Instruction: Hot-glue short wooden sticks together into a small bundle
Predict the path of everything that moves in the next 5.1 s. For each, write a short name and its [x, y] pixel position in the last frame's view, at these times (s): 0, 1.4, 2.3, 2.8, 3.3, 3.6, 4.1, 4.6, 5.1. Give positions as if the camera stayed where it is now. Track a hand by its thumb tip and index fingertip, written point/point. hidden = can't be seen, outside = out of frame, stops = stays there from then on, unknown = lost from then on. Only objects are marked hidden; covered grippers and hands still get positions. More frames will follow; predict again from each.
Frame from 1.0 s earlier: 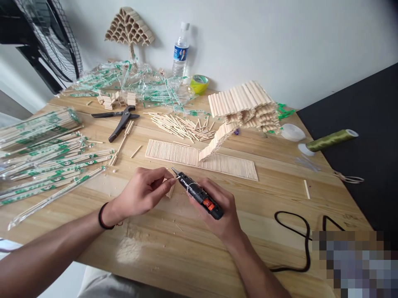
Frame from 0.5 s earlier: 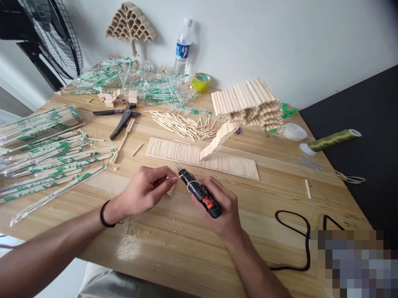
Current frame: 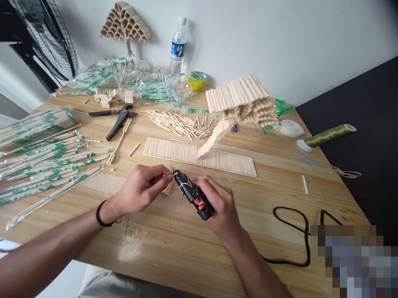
black hot glue gun: [193, 195] [196, 176] [182, 183] [181, 183] stops
short wooden stick: [170, 175] [166, 167] [167, 165] [167, 173] [167, 172] [165, 168] [166, 174] stops
left hand: [171, 176]/[168, 186] [169, 168]/[167, 174] [164, 167]/[167, 171] [165, 173]/[165, 180] [165, 172]/[165, 179] [163, 169]/[163, 177] [163, 173]/[162, 182] [163, 174]/[161, 184] [165, 176]/[159, 189]
right hand: [199, 189]/[191, 196] [191, 188]/[192, 176] [195, 186]/[182, 176] [197, 187]/[180, 176] [196, 187]/[182, 176] [195, 187]/[181, 178] [196, 187]/[181, 179] [198, 189]/[181, 181] [200, 187]/[183, 179]

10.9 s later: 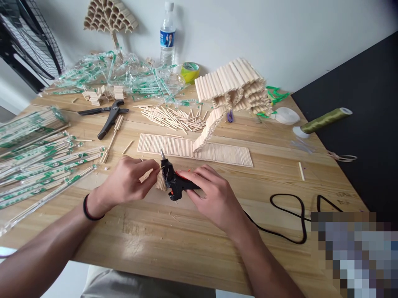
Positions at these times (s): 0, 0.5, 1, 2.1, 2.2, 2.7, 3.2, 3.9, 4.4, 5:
short wooden stick: [159, 168] [159, 173] [156, 169] [158, 168] [158, 168] [161, 171] [160, 170] [158, 167] [159, 167] [154, 158]
left hand: [157, 168]/[156, 177] [158, 173]/[156, 181] [156, 168]/[152, 178] [155, 167]/[154, 177] [156, 168]/[153, 178] [156, 171]/[155, 179] [156, 170]/[156, 179] [154, 166]/[154, 176] [154, 169]/[156, 177] [151, 161]/[151, 170]
right hand: [189, 182]/[175, 173] [188, 183]/[174, 175] [189, 185]/[173, 176] [186, 186]/[176, 175] [186, 186]/[176, 174] [186, 187]/[176, 173] [186, 189]/[177, 173] [182, 191]/[175, 176] stops

